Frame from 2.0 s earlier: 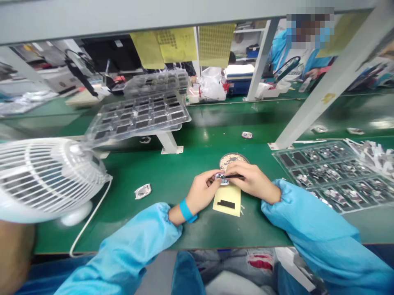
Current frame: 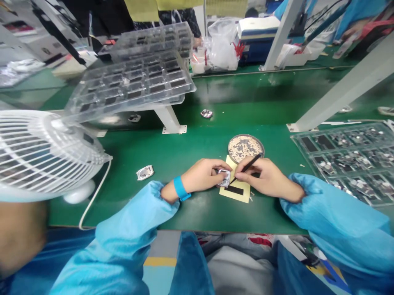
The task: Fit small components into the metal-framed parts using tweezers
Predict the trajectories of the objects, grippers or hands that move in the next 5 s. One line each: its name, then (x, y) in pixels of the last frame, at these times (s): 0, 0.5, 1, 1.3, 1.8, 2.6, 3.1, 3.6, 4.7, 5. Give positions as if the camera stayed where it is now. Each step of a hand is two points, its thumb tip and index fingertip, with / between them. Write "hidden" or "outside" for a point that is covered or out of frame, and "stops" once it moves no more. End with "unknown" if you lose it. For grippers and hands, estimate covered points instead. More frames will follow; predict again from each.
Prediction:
black tweezers: (247, 166) (255, 171) (255, 169) (259, 161) (262, 160) (356, 160) (275, 146) (242, 158) (244, 157) (243, 155)
small metal-framed part: (224, 177) (223, 176) (223, 176) (225, 172) (225, 168) (237, 176) (229, 163) (232, 159) (233, 160) (235, 160)
small circuit board component: hidden hidden hidden hidden hidden (342, 161) (251, 145) (231, 162) stops
left hand: (223, 175)/(231, 172) (223, 175)/(230, 170) (223, 175)/(230, 170) (227, 173)/(233, 165) (227, 163)/(231, 157) (236, 169)/(228, 164) (227, 162)/(228, 154) (233, 171)/(231, 151) (232, 168)/(232, 152) (235, 170)/(233, 152)
right hand: (238, 176)/(238, 174) (244, 177)/(241, 174) (243, 175)/(241, 173) (243, 168)/(246, 166) (247, 167)/(249, 166) (345, 161)/(347, 155) (261, 149)/(259, 146) (235, 164)/(234, 171) (234, 163)/(237, 170) (234, 163)/(239, 159)

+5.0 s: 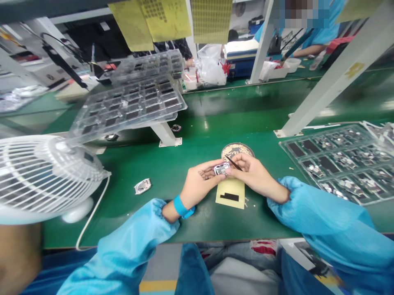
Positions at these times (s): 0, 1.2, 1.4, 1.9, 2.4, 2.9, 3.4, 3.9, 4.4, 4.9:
black tweezers: (234, 163) (234, 164) (238, 161) (234, 170) (248, 150) (277, 143) (243, 172) (242, 173) (256, 167) (254, 173)
small metal-framed part: (222, 169) (230, 171) (229, 171) (228, 170) (207, 126) (190, 128) stops
small metal-framed part: (142, 186) (142, 186) (142, 186) (142, 186) (142, 186) (142, 188) (162, 180) (221, 178) stops
left hand: (227, 177)/(225, 161) (227, 176)/(226, 168) (224, 174)/(226, 166) (222, 175)/(226, 165) (211, 133)/(207, 124) (151, 187)/(131, 180) (170, 185)/(163, 180) (227, 177)/(225, 172) (226, 177)/(221, 173) (226, 176)/(219, 173)
right hand: (225, 171)/(231, 167) (220, 171)/(231, 173) (226, 167)/(228, 164) (229, 173)/(225, 170) (243, 150)/(241, 150) (270, 139)/(266, 147) (236, 179)/(237, 174) (230, 184)/(233, 181) (238, 177)/(242, 173) (237, 179)/(238, 176)

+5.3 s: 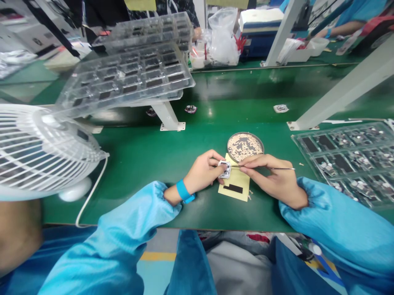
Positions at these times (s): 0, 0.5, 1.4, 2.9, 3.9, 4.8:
black tweezers: (262, 167) (262, 168) (301, 144) (247, 155) stops
small metal-framed part: (225, 170) (225, 170) (227, 163) (223, 162) (226, 161) (230, 160)
left hand: (230, 165)/(223, 163) (231, 165)/(224, 162) (228, 158)/(224, 155) (220, 153)/(228, 152) (229, 167)/(230, 150) (233, 171)/(232, 151)
right hand: (244, 171)/(247, 169) (243, 172)/(246, 169) (296, 145)/(281, 168) (233, 166)/(234, 169) (233, 159)/(237, 166) (232, 164)/(233, 157)

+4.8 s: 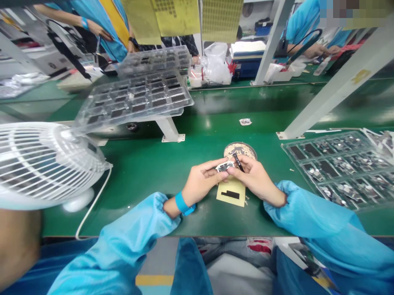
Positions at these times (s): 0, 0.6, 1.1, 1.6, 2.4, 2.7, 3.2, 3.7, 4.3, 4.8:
black tweezers: (238, 162) (237, 162) (236, 163) (235, 170) (234, 174) (239, 165) (248, 152) (261, 144) (270, 131) (256, 159)
small metal-framed part: (225, 166) (225, 168) (224, 170) (222, 171) (216, 182) (214, 171) (209, 140) (209, 122) (200, 117) (200, 117)
small metal-framed part: (245, 122) (245, 122) (245, 122) (245, 122) (245, 122) (245, 122) (245, 122) (245, 122) (262, 116) (271, 173)
left hand: (229, 176)/(228, 159) (229, 175)/(230, 162) (227, 174)/(229, 165) (222, 174)/(228, 167) (223, 179)/(230, 171) (216, 171)/(220, 160) (205, 141)/(204, 134) (208, 125)/(200, 114) (229, 129)/(226, 121) (227, 170)/(228, 163)
right hand: (228, 170)/(229, 164) (223, 170)/(227, 168) (225, 166)/(231, 169) (228, 175)/(226, 172) (228, 177)/(225, 178) (233, 166)/(230, 167) (244, 150)/(239, 151) (256, 140)/(253, 147) (263, 139)/(263, 145) (242, 165)/(240, 163)

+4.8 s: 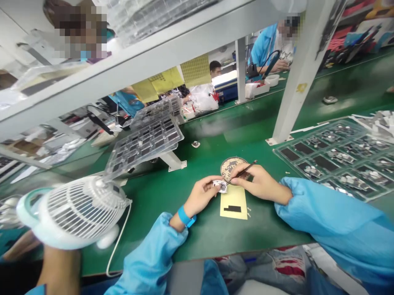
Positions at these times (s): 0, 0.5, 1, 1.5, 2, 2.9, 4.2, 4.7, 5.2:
black tweezers: (242, 172) (239, 176) (237, 185) (236, 188) (243, 183) (238, 182) hidden (231, 170) (231, 170)
small metal-framed part: (220, 186) (222, 188) (215, 189) (220, 200) (221, 200) (220, 200) (215, 185) (212, 179) (216, 177)
left hand: (222, 186)/(224, 179) (221, 190)/(227, 181) (217, 185)/(221, 183) (220, 199)/(228, 195) (222, 198)/(227, 195) (220, 198)/(228, 194) (215, 176)/(220, 179) (213, 181)/(216, 170) (221, 186)/(217, 168)
right hand: (232, 180)/(230, 178) (231, 183)/(230, 182) (231, 195)/(231, 193) (230, 197)/(231, 196) (232, 192)/(231, 190) (229, 192)/(231, 190) unknown

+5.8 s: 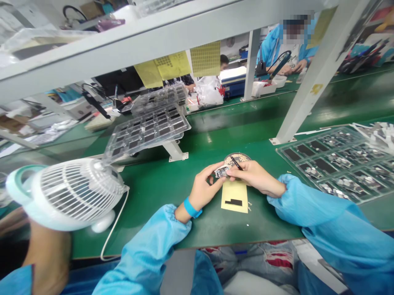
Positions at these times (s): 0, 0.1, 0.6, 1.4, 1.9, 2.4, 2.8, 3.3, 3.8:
black tweezers: (236, 164) (236, 164) (237, 164) (238, 164) (238, 165) (236, 169) (234, 168) (237, 171) (233, 175)
left hand: (225, 178)/(223, 163) (225, 177)/(224, 163) (224, 177)/(223, 163) (226, 178)/(222, 164) (221, 173)/(223, 164) (228, 178)/(228, 167) (228, 177)/(229, 171) stops
right hand: (227, 171)/(229, 177) (226, 171)/(230, 177) (226, 171)/(231, 178) (226, 172)/(230, 170) (227, 172)/(229, 167) (223, 174)/(227, 174) (222, 173)/(230, 177) (228, 175)/(228, 174) (229, 178)/(224, 176)

